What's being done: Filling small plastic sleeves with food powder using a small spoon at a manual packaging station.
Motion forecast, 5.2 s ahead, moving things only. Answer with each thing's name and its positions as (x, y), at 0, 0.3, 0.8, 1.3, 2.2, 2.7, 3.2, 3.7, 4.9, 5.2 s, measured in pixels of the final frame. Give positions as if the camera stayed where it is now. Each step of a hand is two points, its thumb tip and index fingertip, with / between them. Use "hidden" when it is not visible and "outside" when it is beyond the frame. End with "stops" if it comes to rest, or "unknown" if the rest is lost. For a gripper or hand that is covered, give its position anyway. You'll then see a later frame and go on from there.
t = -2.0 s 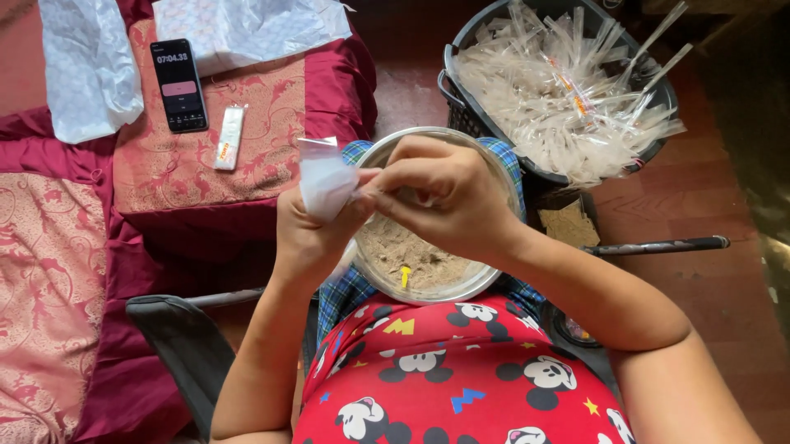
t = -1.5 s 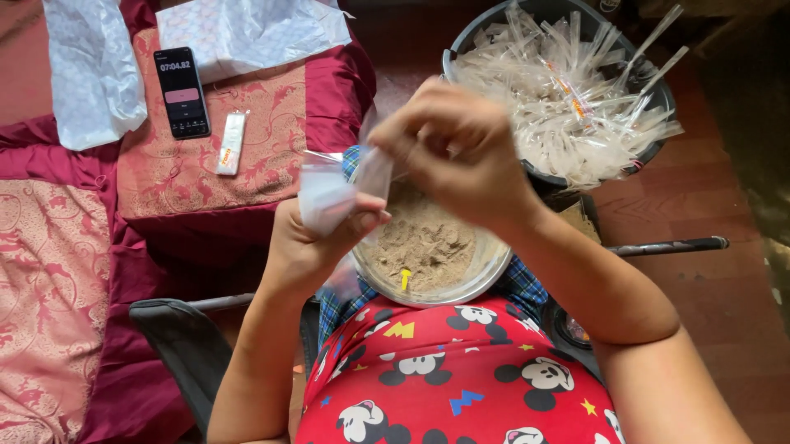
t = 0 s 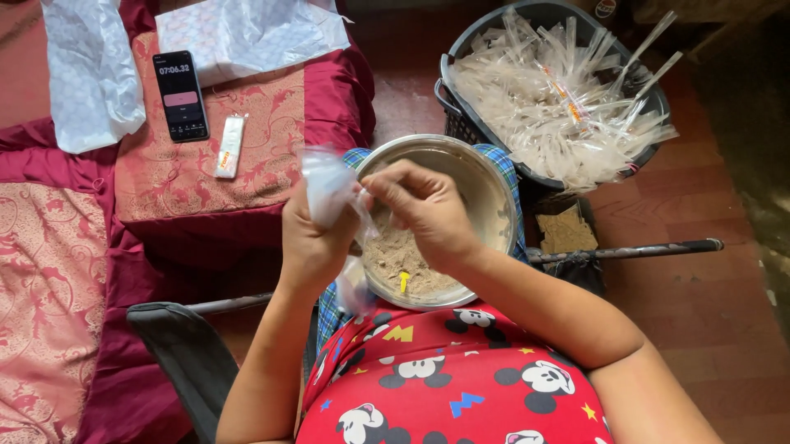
bundle of clear plastic sleeves: (327, 194) (317, 200) (330, 190) (338, 192) (328, 194) (300, 192) (306, 197) (316, 197) (337, 205) (332, 199)
small yellow spoon: (404, 281) (404, 281) (404, 281) (404, 281) (404, 281) (404, 281) (412, 210) (420, 168) (399, 275) (399, 275)
clear plastic sleeve: (364, 212) (401, 163) (446, 86) hidden hidden hidden hidden hidden hidden hidden
clear plastic sleeve: hidden hidden hidden (374, 177) (385, 190) (358, 180) (365, 183) (372, 184) (385, 175) (364, 193)
left hand: (364, 195)/(352, 194) (355, 213)/(351, 201) (368, 198)/(363, 207) (381, 196)/(380, 208) (369, 195)/(369, 212) (348, 192)/(342, 193) (350, 198)/(345, 196) (357, 200)/(348, 196) (382, 214)/(369, 198) (376, 203)/(377, 200)
right hand: (368, 179)/(367, 184) (456, 96)/(449, 101) (423, 112)/(443, 95) (383, 156)/(378, 165) (398, 167)/(405, 190) (413, 287)/(389, 271) (417, 186)/(414, 180) (438, 139)/(437, 133) (406, 139)/(404, 137) (365, 194)/(368, 203)

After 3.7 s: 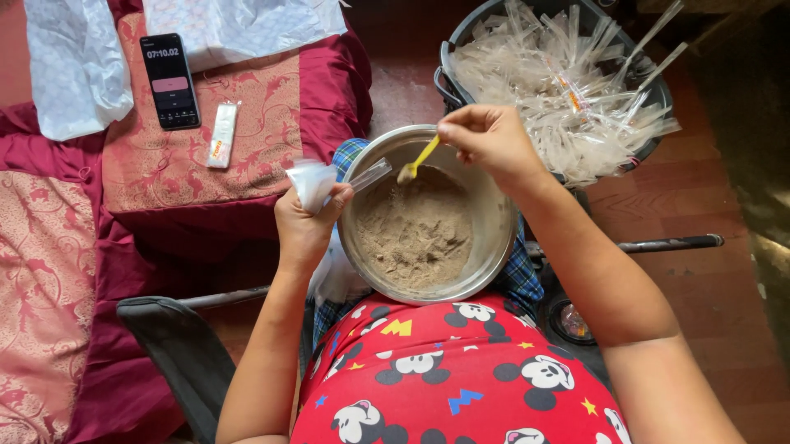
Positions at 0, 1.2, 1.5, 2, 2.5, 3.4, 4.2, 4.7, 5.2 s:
bundle of clear plastic sleeves: (312, 189) (335, 197) (330, 191) (280, 172) (329, 195) (326, 202) (342, 191) (327, 195) (315, 194)
small yellow spoon: (420, 159) (398, 269) stops
clear plastic sleeve: (370, 175) (385, 167) (364, 186) (350, 186) (390, 208) (409, 161) hidden hidden hidden
clear plastic sleeve: hidden hidden hidden hidden hidden hidden hidden (370, 225) (378, 177)
left hand: (355, 192)/(346, 188) (381, 207)/(368, 191) (375, 195)/(376, 193) (327, 163)/(338, 160) (385, 210)/(382, 208) (366, 219)/(361, 208) (401, 207)/(386, 199) (383, 216)/(371, 204) (359, 197)/(353, 207)
right hand: (439, 130)/(437, 123) (408, 130)/(405, 127) (365, 187)/(368, 196) (372, 189)/(367, 201) (369, 194)/(357, 190) (458, 98)/(454, 98) (362, 196)/(367, 194) (369, 207)/(373, 208) (402, 154)/(399, 160)

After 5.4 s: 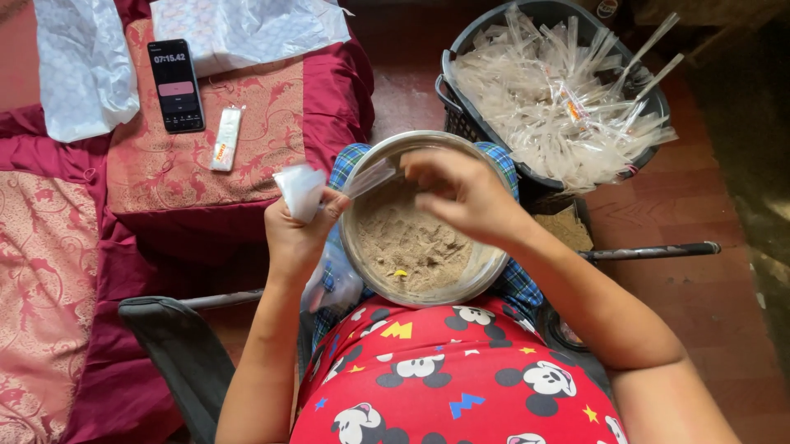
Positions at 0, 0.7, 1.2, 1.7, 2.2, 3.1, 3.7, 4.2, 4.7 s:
bundle of clear plastic sleeves: (301, 195) (305, 194) (314, 192) (286, 187) (346, 197) (273, 175) (324, 196) (345, 204) (321, 205)
small yellow spoon: (400, 273) (396, 210) (415, 149) (410, 214) (405, 278) stops
clear plastic sleeve: (369, 179) (368, 175) (374, 179) (316, 159) (398, 173) (350, 201) (378, 207) (383, 218) (583, 40)
left hand: (349, 199)/(343, 201) (349, 190)/(344, 187) (353, 196)/(347, 193) (331, 185)/(322, 184) (402, 210)/(382, 193) (321, 163)/(327, 162) (372, 211)/(365, 206) (378, 208)/(376, 207) (356, 211)/(340, 211)
right hand: (417, 199)/(403, 167) (402, 189)/(399, 185) (437, 122)/(436, 122) (410, 241)/(410, 255) (409, 149)/(411, 151) (351, 235)/(355, 239) (381, 200)/(378, 196) (389, 179)/(385, 178) (629, 0)/(625, 15)

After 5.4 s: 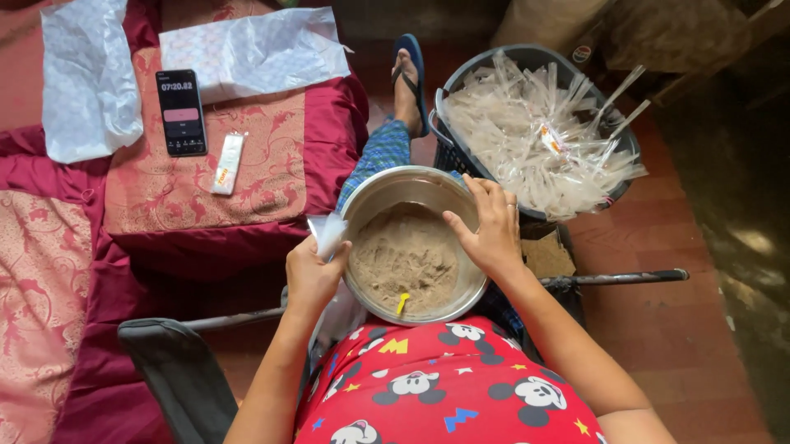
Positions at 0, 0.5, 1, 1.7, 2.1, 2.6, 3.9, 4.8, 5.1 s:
bundle of clear plastic sleeves: (328, 238) (311, 231) (302, 223) (309, 221) (332, 233) (315, 226) (333, 227) (338, 228) (331, 224)
small yellow spoon: (402, 302) (402, 302) (402, 302) (402, 302) (402, 302) (402, 302) (413, 192) (401, 288) (401, 288)
clear plastic sleeve: hidden hidden hidden (351, 270) (374, 229) (373, 222) (383, 217) (383, 203) (365, 222)
left hand: (344, 245)/(335, 246) (347, 230)/(335, 234) (314, 224)/(327, 233) (346, 219)/(354, 236) (378, 243)/(368, 240) (355, 232)/(347, 232) (372, 229)/(360, 227) (375, 235)/(359, 228) (376, 234)/(372, 229)
right hand: (447, 216)/(465, 179) (448, 218)/(464, 175) (453, 206)/(471, 166) (365, 268)/(366, 264) (381, 213)/(380, 216) (399, 216)/(390, 209) (428, 165)/(428, 163) (392, 182)/(394, 185) (366, 211)/(369, 213)

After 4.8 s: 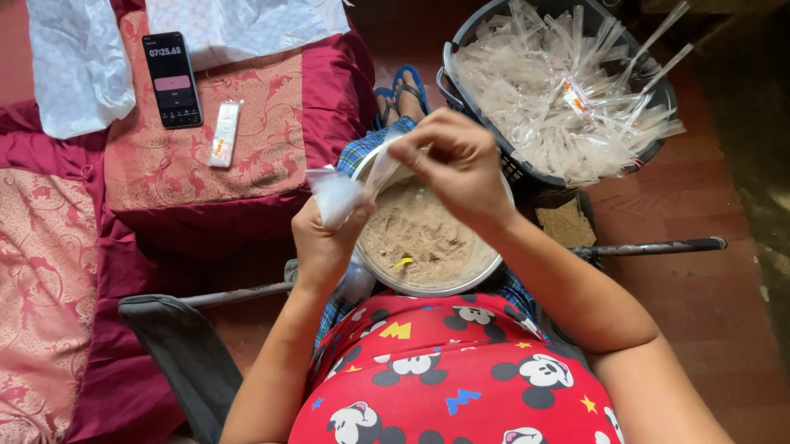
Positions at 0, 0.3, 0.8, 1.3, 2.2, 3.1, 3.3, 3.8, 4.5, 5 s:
bundle of clear plastic sleeves: (334, 200) (326, 196) (264, 182) (313, 209) (308, 196) (316, 190) (299, 182) (325, 200) (308, 196) (315, 196)
small yellow spoon: (404, 263) (404, 263) (404, 263) (404, 263) (404, 263) (404, 263) (404, 263) (404, 263) (394, 235) (400, 196)
clear plastic sleeve: (380, 171) (360, 192) (334, 195) (370, 216) (414, 154) hidden hidden hidden hidden hidden
clear plastic sleeve: hidden hidden hidden hidden hidden hidden (373, 285) (380, 192) (370, 185) (364, 181)
left hand: (374, 206)/(358, 199) (375, 205)/(370, 200) (307, 173)/(311, 156) (365, 220)/(361, 216) (339, 207)/(336, 179) (348, 188)/(365, 209) (329, 176)/(354, 196) (364, 206)/(361, 212) (344, 191)/(343, 191) (355, 198)/(349, 197)
right hand: (387, 146)/(390, 150) (358, 180)/(361, 182) (349, 227)/(348, 231) (361, 207)/(356, 202) (488, 76)/(484, 83) (370, 207)/(370, 206) (389, 296)/(381, 290) (397, 167)/(403, 189) (388, 218)/(384, 211) (411, 178)/(410, 166)

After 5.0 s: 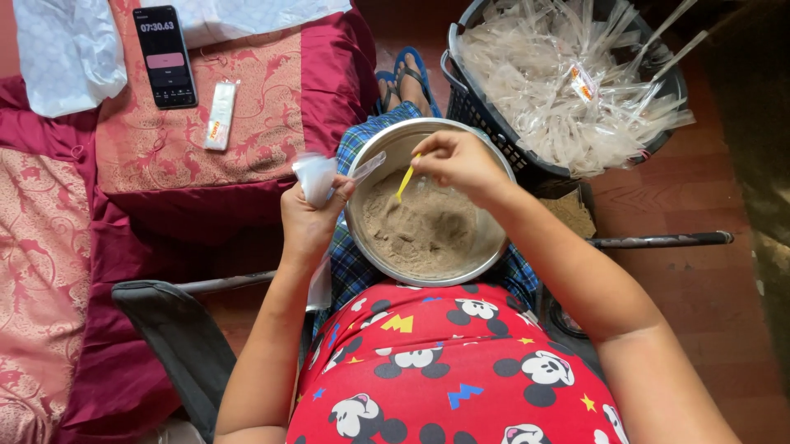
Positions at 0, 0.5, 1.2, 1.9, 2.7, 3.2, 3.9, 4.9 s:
bundle of clear plastic sleeves: (316, 181) (329, 180) (321, 178) (342, 188) (305, 177) (323, 187) (334, 186) (301, 186)
small yellow spoon: (404, 184) (424, 132) (417, 184) (418, 250) stops
clear plastic sleeve: (367, 168) (380, 166) (357, 162) (395, 167) (378, 156) (394, 189) (368, 210) (503, 83)
left hand: (358, 185)/(351, 184) (371, 185)/(364, 182) (360, 183)/(352, 180) (388, 201)/(378, 188) (341, 183)/(356, 196) (370, 200)/(372, 193) (367, 193)/(364, 190) (320, 180)/(336, 173)
right hand: (415, 165)/(414, 153) (447, 109)/(452, 98) (431, 159)/(418, 166) (412, 121)/(412, 119) (413, 122)/(410, 131) (408, 137)/(388, 161) (378, 181)/(376, 162) (579, 4)/(584, 14)

